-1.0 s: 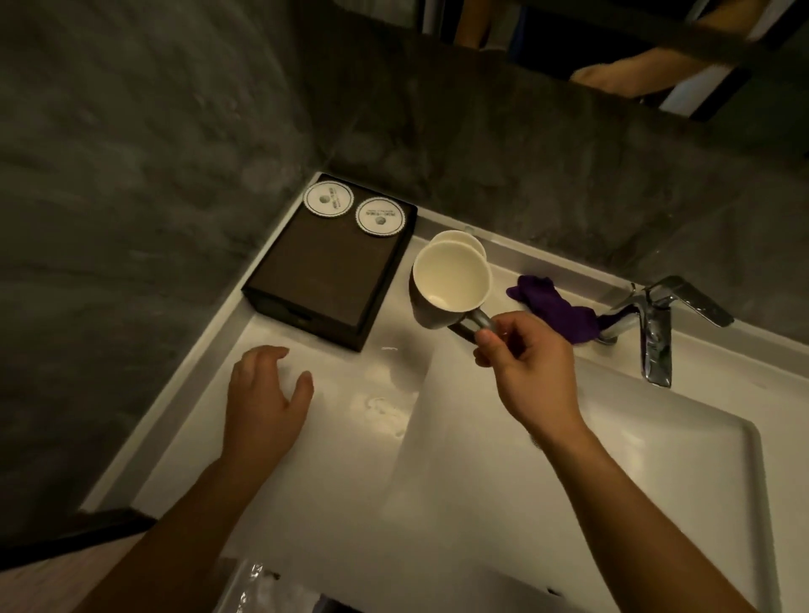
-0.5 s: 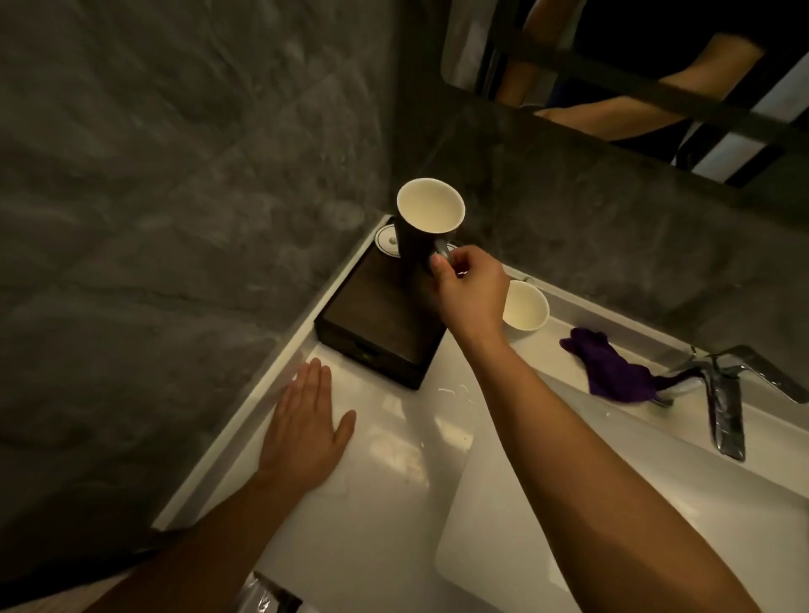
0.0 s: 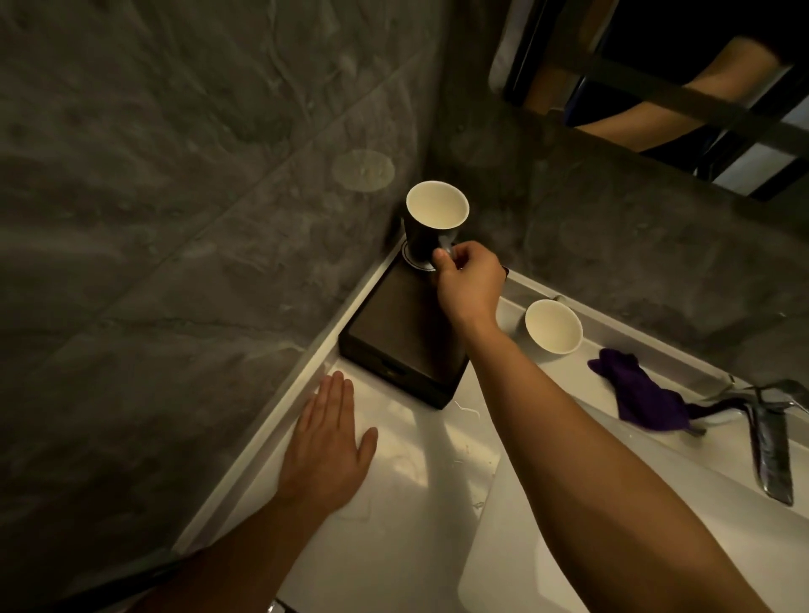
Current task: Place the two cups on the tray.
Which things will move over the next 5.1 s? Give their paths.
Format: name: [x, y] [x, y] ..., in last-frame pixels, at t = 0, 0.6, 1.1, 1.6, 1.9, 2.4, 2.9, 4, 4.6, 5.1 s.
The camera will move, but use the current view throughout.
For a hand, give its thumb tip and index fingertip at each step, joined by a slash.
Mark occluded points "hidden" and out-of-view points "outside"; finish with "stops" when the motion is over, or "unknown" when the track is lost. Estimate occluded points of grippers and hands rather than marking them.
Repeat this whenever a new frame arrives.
white mug: [549, 331] [549, 331] [549, 331] [546, 331] [543, 331] [535, 330] [536, 329] [500, 249] stops
right hand: [439, 249]/[442, 262] [429, 249]/[437, 261] [579, 319]/[551, 299] [554, 338]/[563, 304] [545, 360]/[564, 309] [555, 358]/[561, 341] [552, 354]/[557, 365] [505, 265]/[506, 283] [438, 268]/[449, 265] [426, 258]/[429, 263]

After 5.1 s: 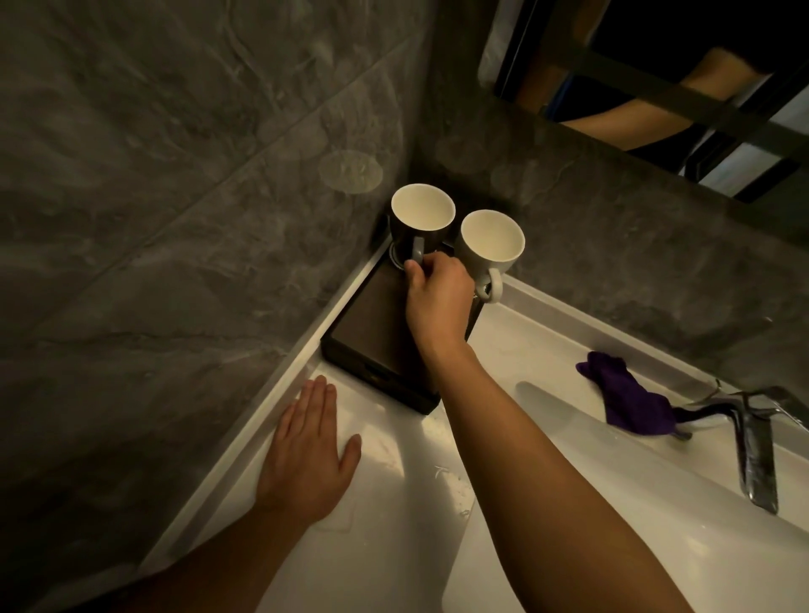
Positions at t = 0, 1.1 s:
right hand: [412, 259]/[416, 264] [497, 286]/[493, 292]

